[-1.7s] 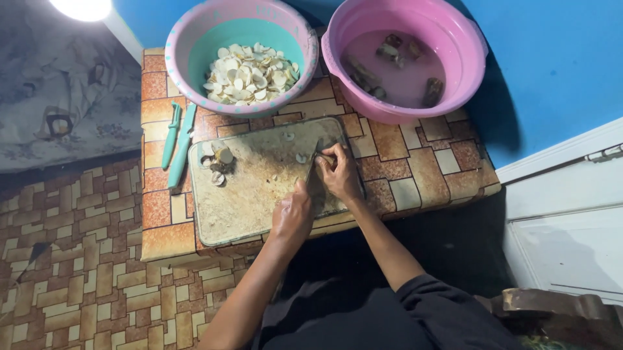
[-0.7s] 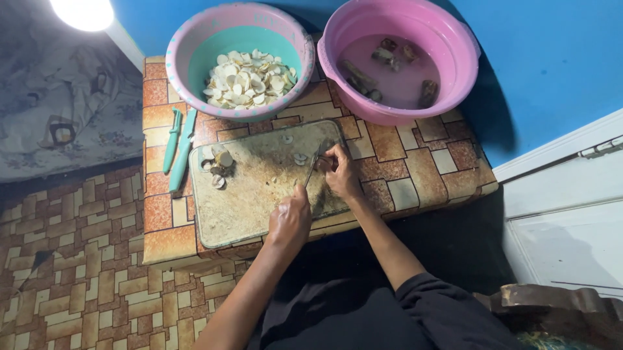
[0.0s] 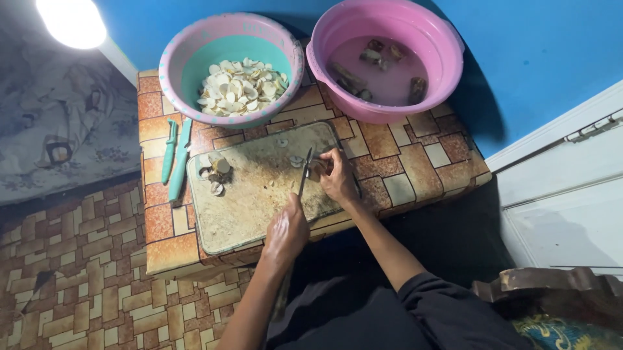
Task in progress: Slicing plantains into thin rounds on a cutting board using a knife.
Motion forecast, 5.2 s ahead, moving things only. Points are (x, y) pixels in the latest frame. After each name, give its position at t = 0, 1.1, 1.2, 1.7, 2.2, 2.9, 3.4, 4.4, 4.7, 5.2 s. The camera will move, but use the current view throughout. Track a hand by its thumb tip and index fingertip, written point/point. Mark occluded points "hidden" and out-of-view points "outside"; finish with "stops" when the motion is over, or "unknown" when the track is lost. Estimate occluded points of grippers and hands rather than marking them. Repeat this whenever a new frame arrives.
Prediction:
left hand: (299, 222)/(300, 211) (297, 217)/(298, 206) (295, 220)/(297, 210) (298, 205)/(299, 201) (310, 210)/(302, 197) (303, 216)/(303, 204) (301, 220)/(298, 204) (301, 210)/(298, 195) (298, 227)/(300, 212) (300, 208)/(300, 201)

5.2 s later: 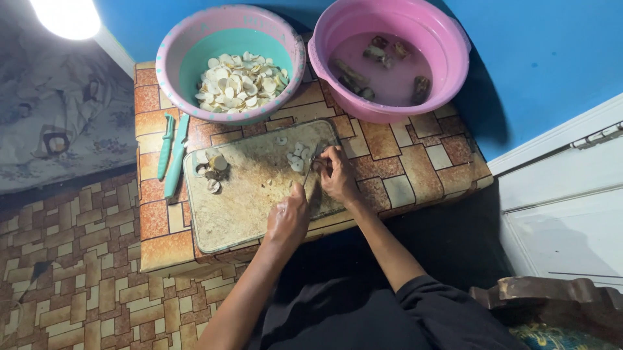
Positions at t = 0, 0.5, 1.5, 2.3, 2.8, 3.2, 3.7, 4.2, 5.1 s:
knife with dark metal blade: (309, 170) (303, 173) (306, 181) (308, 180) (310, 172) (308, 162) (298, 169) (303, 182) (306, 166)
left hand: (298, 209)/(298, 201) (301, 216)/(297, 204) (301, 228)/(300, 217) (303, 230)/(303, 215) (310, 216)/(306, 205) (301, 205)/(296, 182) (304, 210)/(294, 170) (296, 225)/(299, 209) (300, 204)/(300, 194)

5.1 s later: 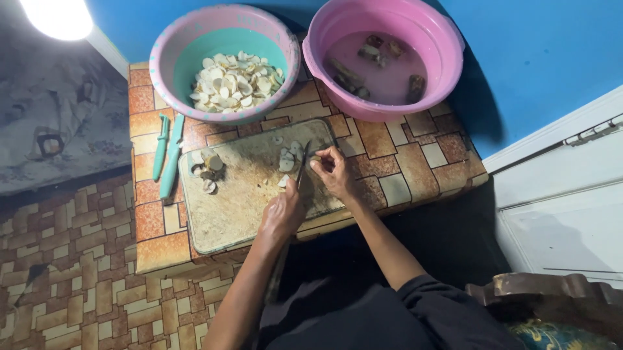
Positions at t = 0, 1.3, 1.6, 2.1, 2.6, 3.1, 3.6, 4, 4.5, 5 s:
knife with dark metal blade: (302, 165) (303, 164) (304, 174) (304, 179) (296, 181) (292, 179) (299, 182) (305, 182) (307, 172) (305, 182)
left hand: (297, 204)/(296, 194) (302, 205)/(299, 194) (298, 220)/(298, 208) (299, 228)/(299, 215) (291, 227)/(290, 217) (289, 219)/(288, 213) (294, 227)/(295, 219) (298, 226)/(299, 217) (306, 211)/(299, 192) (303, 230)/(300, 218)

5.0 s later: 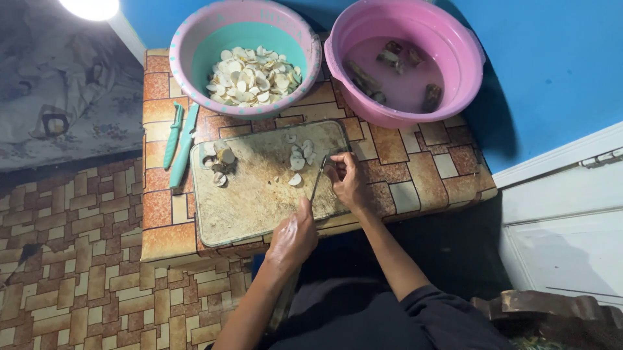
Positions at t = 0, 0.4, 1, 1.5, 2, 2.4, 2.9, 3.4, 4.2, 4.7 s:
knife with dark metal blade: (316, 182) (320, 172) (316, 181) (319, 171) (316, 180) (317, 181) (321, 164) (315, 175) (318, 173) (314, 163)
left hand: (311, 230)/(309, 217) (313, 210)/(310, 198) (306, 229)/(309, 216) (313, 212)/(311, 193) (307, 226)/(307, 213) (308, 225)/(310, 214) (321, 200)/(320, 191) (311, 220)/(308, 208) (312, 210)/(312, 202) (310, 204)/(307, 192)

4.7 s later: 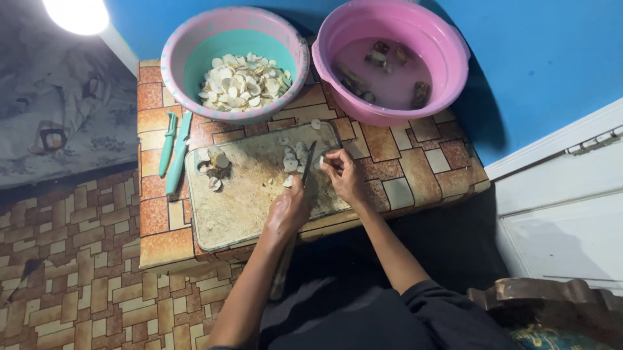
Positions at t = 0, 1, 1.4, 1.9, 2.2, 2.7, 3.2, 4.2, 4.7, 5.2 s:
knife with dark metal blade: (308, 164) (316, 163) (309, 177) (310, 185) (310, 190) (309, 190) (307, 182) (309, 180) (311, 177) (309, 170)
left hand: (305, 205)/(301, 193) (313, 201)/(312, 193) (300, 219)/(299, 206) (303, 227)/(303, 215) (304, 233)/(303, 223) (301, 235)/(301, 225) (299, 223)/(300, 215) (301, 224)/(303, 214) (303, 218)/(304, 209) (303, 210)/(302, 200)
right hand: (321, 164)/(327, 157) (323, 164)/(329, 157) (325, 167)/(328, 164) (322, 174)/(325, 164) (323, 177)/(327, 165) (320, 171)/(323, 166) (323, 164)/(322, 157) (320, 162)/(324, 153) stops

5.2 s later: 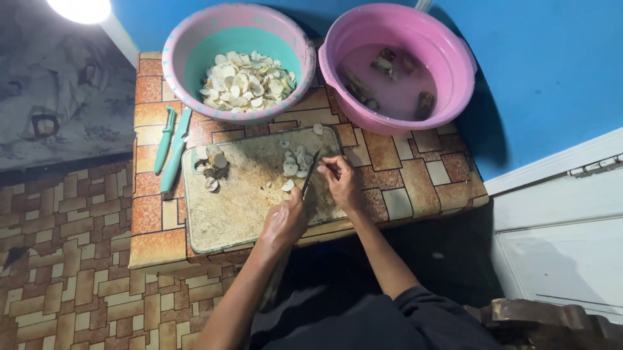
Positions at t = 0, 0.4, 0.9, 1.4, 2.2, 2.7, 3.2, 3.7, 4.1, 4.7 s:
left hand: (301, 216)/(300, 205) (296, 231)/(300, 222) (306, 213)/(307, 205) (307, 205)/(307, 201) (300, 229)/(302, 217) (306, 212)/(306, 205) (307, 217)/(302, 203) (300, 231)/(302, 220) (298, 230)/(301, 220) (301, 211)/(302, 202)

